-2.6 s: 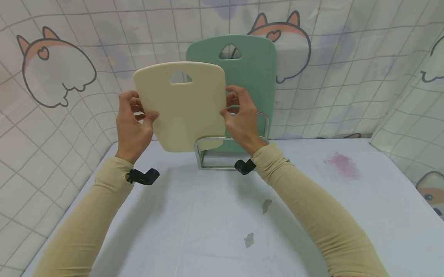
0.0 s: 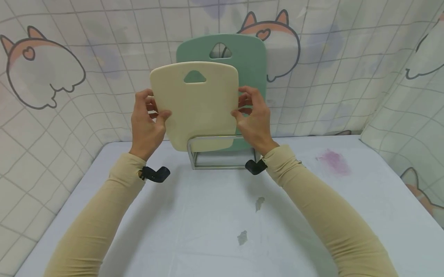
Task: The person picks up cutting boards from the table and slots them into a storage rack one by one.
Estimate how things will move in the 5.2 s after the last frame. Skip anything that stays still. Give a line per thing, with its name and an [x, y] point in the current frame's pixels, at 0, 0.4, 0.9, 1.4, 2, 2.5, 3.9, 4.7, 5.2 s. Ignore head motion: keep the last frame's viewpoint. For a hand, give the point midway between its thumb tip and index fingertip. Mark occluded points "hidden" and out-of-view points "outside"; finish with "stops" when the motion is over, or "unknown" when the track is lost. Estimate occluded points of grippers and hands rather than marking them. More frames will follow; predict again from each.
cream cutting board: [197, 108] [200, 108] [205, 108] [208, 108] [212, 110] [214, 112] [219, 117] [220, 120] [222, 121]
left hand: [165, 103] [168, 104] [172, 105] [176, 105] [180, 106] [183, 107] [188, 111] [190, 114] [192, 115]
right hand: [235, 102] [238, 103] [242, 103] [245, 104] [248, 104] [250, 106] [254, 111] [254, 114] [255, 115]

